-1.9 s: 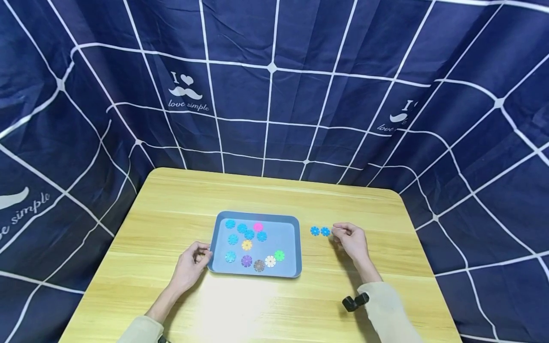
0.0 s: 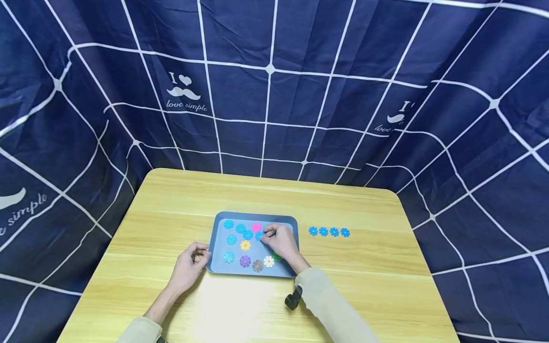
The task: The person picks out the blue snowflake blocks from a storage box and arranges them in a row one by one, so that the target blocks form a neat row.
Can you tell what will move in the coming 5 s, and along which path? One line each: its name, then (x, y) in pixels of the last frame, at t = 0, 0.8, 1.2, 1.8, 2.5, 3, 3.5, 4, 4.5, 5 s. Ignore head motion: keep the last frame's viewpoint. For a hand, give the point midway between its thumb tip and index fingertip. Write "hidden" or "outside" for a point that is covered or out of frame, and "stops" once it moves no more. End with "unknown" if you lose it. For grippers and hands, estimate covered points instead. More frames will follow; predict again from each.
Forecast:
blue snowflake block: (260, 236) (260, 237) (261, 236) (261, 237) (265, 236) (274, 235) (287, 234) (311, 234) (328, 233) (344, 231)
right hand: (269, 237) (268, 239) (270, 239) (272, 238) (276, 237) (285, 236) (300, 236) (323, 236) (343, 235) (358, 233)

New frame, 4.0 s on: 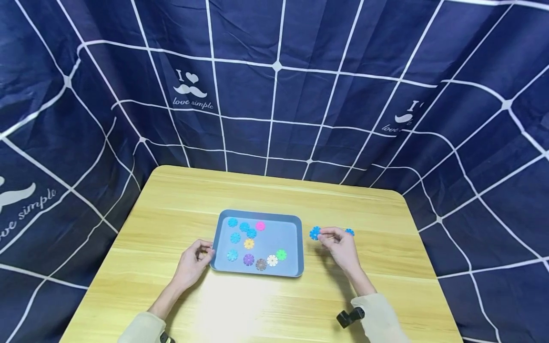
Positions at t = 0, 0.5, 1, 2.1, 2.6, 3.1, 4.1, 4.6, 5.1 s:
blue snowflake block: (315, 233) (333, 234) (349, 231) (359, 233) stops
right hand: (328, 236) (347, 235) (362, 234) (373, 235) (374, 235) (374, 236) (366, 231) (341, 231) (305, 238)

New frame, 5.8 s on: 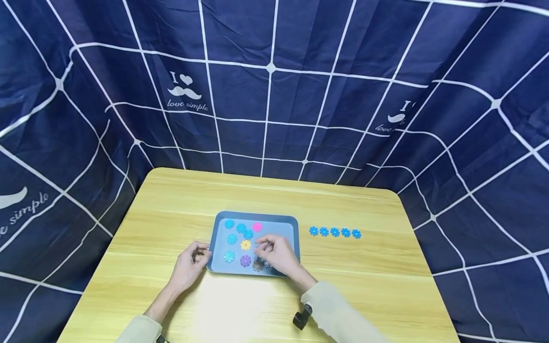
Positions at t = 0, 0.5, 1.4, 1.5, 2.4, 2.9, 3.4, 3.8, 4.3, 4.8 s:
blue snowflake block: (229, 257) (229, 257) (228, 256) (228, 257) (226, 259) (231, 257) (242, 254) (254, 249) (277, 239) (303, 237)
right hand: (262, 249) (243, 257) (235, 258) (235, 258) (235, 259) (240, 257) (251, 254) (264, 249) (288, 241) (316, 238)

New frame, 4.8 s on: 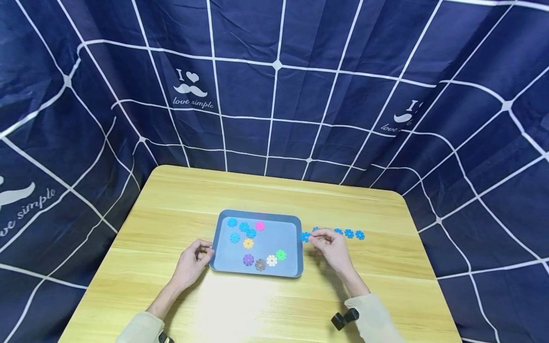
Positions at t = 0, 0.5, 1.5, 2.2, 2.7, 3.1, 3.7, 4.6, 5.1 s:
blue snowflake block: (306, 237) (339, 233) (371, 234) stops
right hand: (319, 239) (351, 235) (384, 236) (384, 236) (384, 238) (384, 239) (380, 235) (342, 231) (306, 230)

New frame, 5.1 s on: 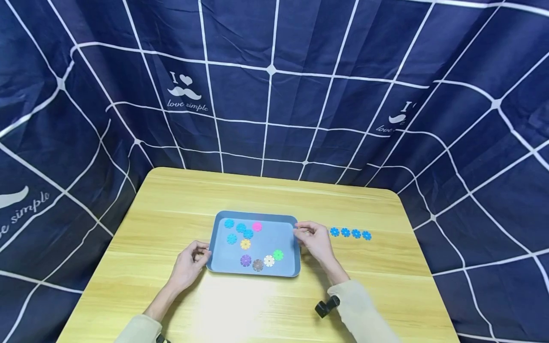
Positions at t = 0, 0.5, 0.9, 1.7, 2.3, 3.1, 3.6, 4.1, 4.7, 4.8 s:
blue snowflake block: (248, 233) (248, 233) (248, 233) (247, 234) (247, 234) (248, 237) (251, 237) (258, 236) (275, 235) (280, 234)
right hand: (303, 230) (275, 230) (262, 231) (255, 234) (254, 237) (257, 238) (260, 237) (268, 237) (286, 237) (291, 236)

